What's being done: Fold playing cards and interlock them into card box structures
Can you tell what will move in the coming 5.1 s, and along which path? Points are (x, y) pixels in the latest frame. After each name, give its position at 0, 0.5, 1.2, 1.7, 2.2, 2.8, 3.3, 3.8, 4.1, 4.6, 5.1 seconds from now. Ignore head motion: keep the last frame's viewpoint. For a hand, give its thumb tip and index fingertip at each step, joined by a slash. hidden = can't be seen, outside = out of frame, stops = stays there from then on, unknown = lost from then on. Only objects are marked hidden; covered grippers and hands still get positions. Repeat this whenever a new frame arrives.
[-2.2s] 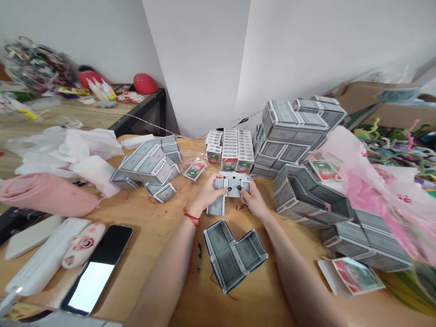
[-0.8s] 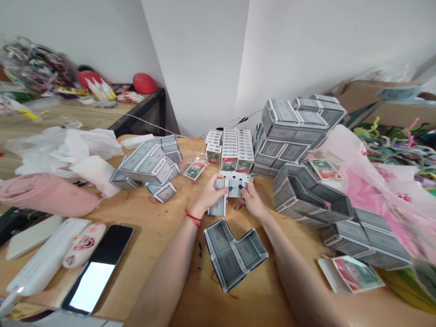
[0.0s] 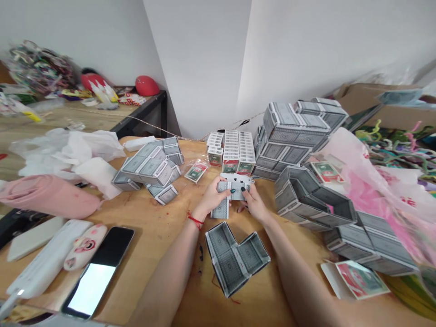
flat interlocked playing card piece: (228, 192) (229, 191) (230, 194) (236, 186) (232, 182) (227, 184) (227, 182) (226, 182) (226, 184) (229, 185) (233, 188)
left hand: (234, 192)/(227, 185) (234, 193)/(227, 186) (232, 193)/(229, 188) (228, 189)/(228, 187) (214, 176)/(215, 167) (228, 186)/(226, 177) (228, 186)/(227, 177) (228, 186)/(226, 177) (228, 187)/(227, 179) (231, 191)/(230, 180) (234, 192)/(233, 180)
right hand: (241, 188)/(241, 188) (240, 190)/(241, 188) (243, 190)/(241, 185) (257, 186)/(249, 182) (247, 191)/(246, 187) (270, 188)/(262, 179) unknown

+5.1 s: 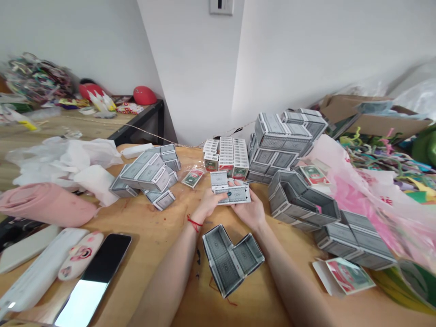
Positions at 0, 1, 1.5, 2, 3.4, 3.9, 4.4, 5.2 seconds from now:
flat interlocked playing card piece: (228, 192) (227, 191) (228, 192) (228, 190) (223, 183) (220, 184) stops
spades playing card: (239, 186) (239, 186) (239, 186) (239, 186) (241, 188) (243, 186) (237, 191) (232, 203)
left hand: (229, 196)/(228, 185) (232, 195)/(231, 186) (232, 197)/(235, 189) (232, 193)/(233, 186) (221, 185)/(220, 181) (218, 185)/(206, 172) (206, 180)/(208, 176) (205, 179)/(208, 176)
right hand: (247, 188)/(236, 183) (241, 191)/(236, 190) (246, 194)/(242, 199) (245, 189)/(242, 198) (242, 192)/(249, 181) (246, 191)/(247, 190) (240, 199)/(242, 195) (231, 203)/(230, 201)

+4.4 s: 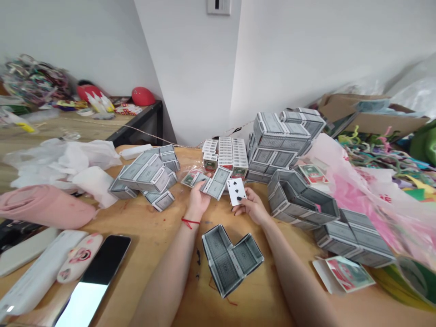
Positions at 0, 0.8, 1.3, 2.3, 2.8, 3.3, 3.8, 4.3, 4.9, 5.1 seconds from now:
flat interlocked playing card piece: (215, 183) (217, 186) (212, 187) (213, 191) (215, 192) (218, 193) (220, 194) (221, 195) (217, 191) (217, 192)
spades playing card: (236, 191) (231, 203) (224, 208) (224, 210) (224, 211) (227, 214) (226, 215) (226, 214) (223, 209) (222, 208)
L-shaped open card box: (230, 261) (230, 261) (230, 261) (230, 261) (230, 261) (229, 263) (236, 271) stops
left hand: (206, 180)/(208, 176) (204, 179)/(207, 176) (196, 178)/(199, 177) (193, 177)/(198, 179) (191, 177)/(202, 179) (196, 179)/(203, 181) (202, 179)/(205, 183) (204, 181)/(206, 184) (199, 179)/(201, 181) (199, 179)/(201, 182)
right hand: (239, 199)/(242, 195) (231, 202)/(230, 201) (225, 206)/(223, 204) (221, 209)/(222, 209) (222, 210)/(223, 209) (223, 206)/(218, 211) (220, 206)/(222, 211) stops

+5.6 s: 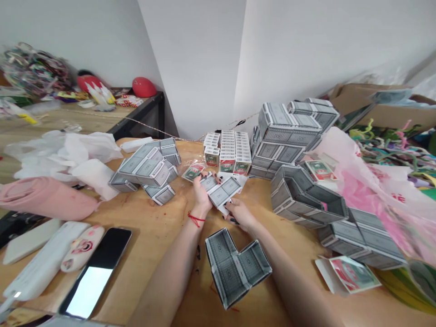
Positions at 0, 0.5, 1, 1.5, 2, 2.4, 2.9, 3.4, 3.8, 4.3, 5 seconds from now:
right hand: (221, 203)/(225, 208) (220, 206)/(224, 210) (221, 208)/(226, 210) (223, 205)/(227, 209) (220, 207)/(227, 211) (220, 207)/(227, 211) (221, 207)/(225, 211) (223, 210)/(227, 212) (221, 208)/(227, 211) (221, 209)/(228, 212) (223, 211)/(229, 212)

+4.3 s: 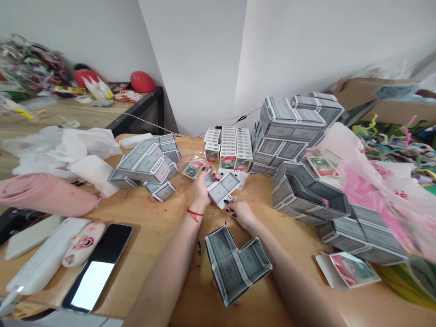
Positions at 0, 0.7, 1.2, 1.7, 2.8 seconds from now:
flat interlocked playing card piece: (221, 187) (222, 187) (231, 178) (237, 181) (232, 189)
spades playing card: (225, 200) (226, 200) (244, 185) (253, 181) hidden
left hand: (207, 169)/(209, 171) (208, 170)/(210, 172) (220, 177)/(219, 166) (219, 176)/(223, 169) (235, 185)/(237, 178)
right hand: (222, 206)/(228, 208) (224, 208)/(230, 209) (246, 183)/(244, 184) (247, 185)/(250, 181) (243, 185)/(242, 180)

